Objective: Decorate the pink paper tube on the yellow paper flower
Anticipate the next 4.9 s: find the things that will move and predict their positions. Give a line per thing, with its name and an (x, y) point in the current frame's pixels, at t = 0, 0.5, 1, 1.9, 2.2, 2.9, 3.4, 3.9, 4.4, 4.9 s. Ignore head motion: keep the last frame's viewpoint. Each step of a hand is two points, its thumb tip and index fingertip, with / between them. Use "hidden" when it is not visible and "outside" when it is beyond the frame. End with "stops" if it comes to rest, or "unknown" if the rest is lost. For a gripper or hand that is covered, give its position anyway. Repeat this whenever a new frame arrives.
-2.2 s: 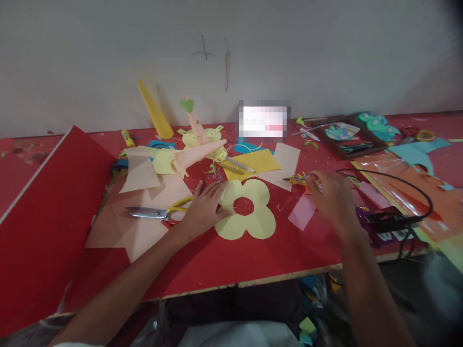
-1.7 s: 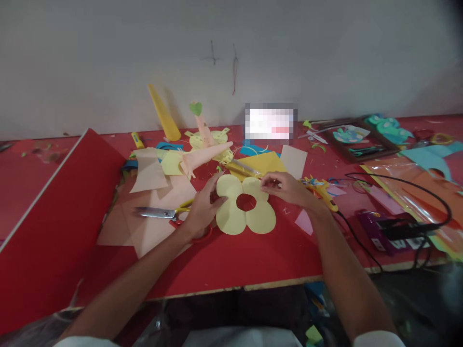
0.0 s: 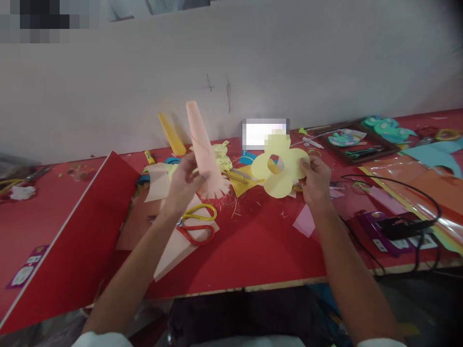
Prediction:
yellow paper flower with hole: (279, 167) (283, 168) (279, 167) (278, 169) (278, 169) (291, 171) (308, 166) (294, 191) (263, 168) (249, 187)
pink fringed paper tube: (203, 149) (254, 182) (272, 191) (242, 182) (244, 188) (248, 187) (244, 184) stops
left hand: (209, 171)/(203, 156) (243, 203)/(238, 181) (245, 198)/(244, 182) (254, 190)/(247, 184) (256, 197)/(248, 189) (244, 201)/(234, 179) (297, 212)/(285, 189) (257, 193)/(257, 203) unknown
right hand: (300, 160)/(302, 164) (301, 159)/(303, 159) (299, 161)/(300, 151) (297, 161)/(297, 155) (298, 161)/(297, 157) (312, 157)/(309, 156) (330, 161)/(326, 163) (318, 189)/(344, 162) (306, 151)/(309, 148) (272, 163)/(275, 161)

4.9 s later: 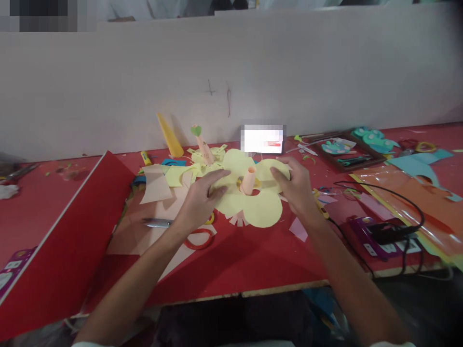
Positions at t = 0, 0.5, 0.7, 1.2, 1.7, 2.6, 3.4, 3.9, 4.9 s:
yellow paper flower with hole: (250, 191) (246, 204) (245, 208) (242, 214) (242, 216) (244, 215) (244, 215) (244, 215) (241, 208)
pink fringed paper tube: (248, 183) (248, 183) (248, 183) (248, 183) (248, 183) (248, 190) (244, 192) (244, 192) (237, 181)
left hand: (226, 186)/(231, 173) (227, 206)/(230, 191) (229, 210)/(231, 196) (222, 214)/(229, 200) (233, 215)/(233, 198) (270, 171)/(260, 151) (266, 175)/(263, 176) (267, 176)/(262, 177) (258, 170)/(253, 168)
right hand: (271, 168)/(274, 166) (261, 185)/(263, 183) (260, 189)/(261, 186) (256, 198)/(254, 190) (259, 216)/(254, 213) (269, 181)/(263, 184) (294, 176)/(288, 178) unknown

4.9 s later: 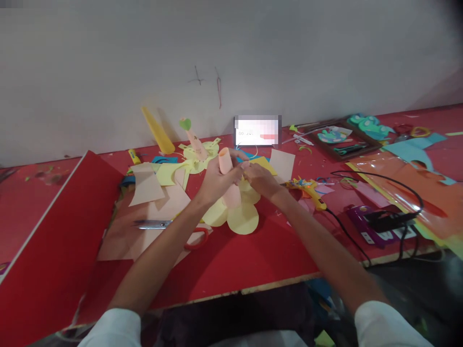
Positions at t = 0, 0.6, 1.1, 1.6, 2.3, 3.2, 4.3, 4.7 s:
yellow paper flower with hole: (235, 207) (232, 212) (228, 216) (232, 214) (237, 214) (229, 210) (236, 212) (237, 205)
pink fringed paper tube: (229, 178) (224, 183) (229, 184) (232, 185) (235, 186) (234, 179) (235, 182) (231, 173)
yellow pen: hidden (252, 168) hidden hidden (252, 191) (277, 169) (251, 192) (269, 176)
left hand: (252, 165)/(247, 163) (240, 181)/(240, 176) (256, 197)/(247, 190) (256, 188)/(245, 187) (259, 186)/(245, 187) (255, 177)/(254, 170) (257, 176)/(245, 175) (241, 166)/(241, 165)
right hand: (247, 174)/(243, 171) (263, 172)/(253, 167) unknown

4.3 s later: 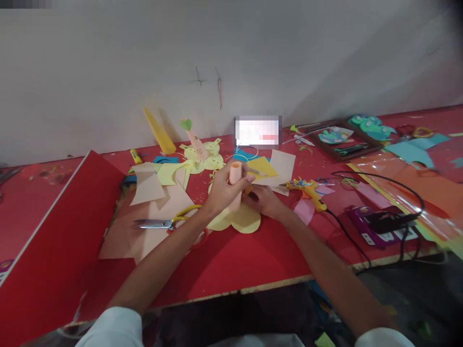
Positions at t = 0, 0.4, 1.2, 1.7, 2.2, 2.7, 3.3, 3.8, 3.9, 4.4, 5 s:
yellow paper flower with hole: (235, 212) (237, 204) (231, 211) (243, 195) (234, 216) (234, 216) (232, 205) (231, 210) (231, 210) (233, 202) (230, 213)
pink fringed paper tube: (235, 182) (231, 173) (231, 180) (231, 176) (233, 182) (234, 183) (223, 171) (229, 178) (228, 178) (220, 167) (230, 180)
yellow pen: (250, 192) (269, 176) (250, 191) (276, 171) (249, 195) (250, 192) (265, 177) (245, 191) (244, 191) (264, 175) (248, 189)
left hand: (256, 176)/(245, 175) (240, 166)/(241, 165) (248, 176)/(242, 169) (252, 180)/(241, 180) (249, 174)/(239, 181) (251, 176)/(240, 179) (241, 169)/(236, 161) (243, 179)/(241, 174) (243, 179)/(241, 174) (236, 164)/(229, 160) (248, 178)/(240, 178)
right hand: (243, 196)/(247, 200) (257, 178)/(258, 180) (242, 195)/(244, 198) (266, 171)/(266, 174) (243, 204)/(246, 206) (243, 195)/(246, 198) (256, 180)/(257, 180) (241, 197)/(241, 197) (240, 197)/(242, 197) (256, 177)/(257, 177) (242, 196)/(246, 198)

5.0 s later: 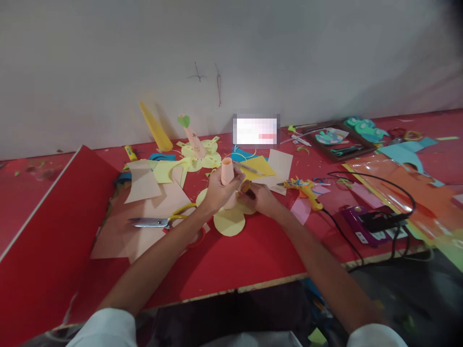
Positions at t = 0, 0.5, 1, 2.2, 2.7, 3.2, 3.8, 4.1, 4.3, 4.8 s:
yellow paper flower with hole: (229, 211) (228, 209) (213, 178) (204, 181) stops
pink fringed paper tube: (228, 178) (231, 175) (195, 149) (197, 158) stops
yellow pen: (247, 188) (255, 178) (259, 175) (230, 183) stops
blue paper offcut: (124, 177) (124, 177) (124, 177) (133, 174) (140, 157) (153, 161) (261, 180) (277, 176) (281, 176) (281, 176)
curved peach paper scrap: (143, 182) (143, 182) (143, 182) (143, 182) (150, 136) (215, 195) (229, 191) (231, 191) (231, 192) (216, 184)
left hand: (247, 176)/(238, 176) (251, 181)/(240, 174) (213, 147)/(200, 139) (129, 172)/(133, 167) (126, 144)/(130, 131) (143, 134)/(155, 143) (218, 189)/(225, 178) (223, 196)/(227, 186) (221, 197)/(226, 187) (209, 182)/(210, 186)
right hand: (239, 195)/(243, 196) (248, 182)/(250, 184) (251, 177)/(251, 179) (245, 187)/(237, 184) (246, 188)/(237, 184) (250, 181)/(244, 178) (264, 177)/(266, 177) (283, 170)/(284, 169) (287, 168)/(286, 170) (282, 169)/(282, 170)

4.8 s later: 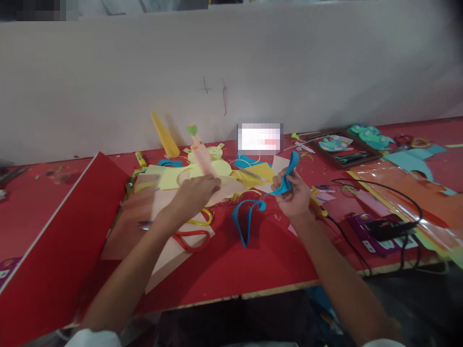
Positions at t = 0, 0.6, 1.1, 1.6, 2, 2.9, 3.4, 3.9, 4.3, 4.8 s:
blue paper offcut: (285, 182) (270, 175) (271, 175) (251, 177) (250, 175) (246, 181) (230, 197) (229, 203) (232, 201) (234, 202)
curved peach paper scrap: (223, 189) (116, 211) stops
left hand: (215, 187)/(216, 191) (223, 229)/(228, 207) (231, 215)/(234, 205) (197, 189)/(192, 185) (190, 189)/(188, 191) (197, 187)/(189, 181) (202, 190)/(199, 185) (218, 200)/(218, 191) (218, 202)/(223, 195) (217, 202)/(220, 197)
right hand: (286, 176)/(286, 176) (269, 175)/(274, 181) (275, 172)/(281, 180) (282, 171)/(287, 179) (292, 169)/(297, 179) (283, 171)/(286, 176) (245, 200)/(246, 201) (235, 203)/(236, 203) (237, 199)/(236, 189) (241, 195)/(242, 192)

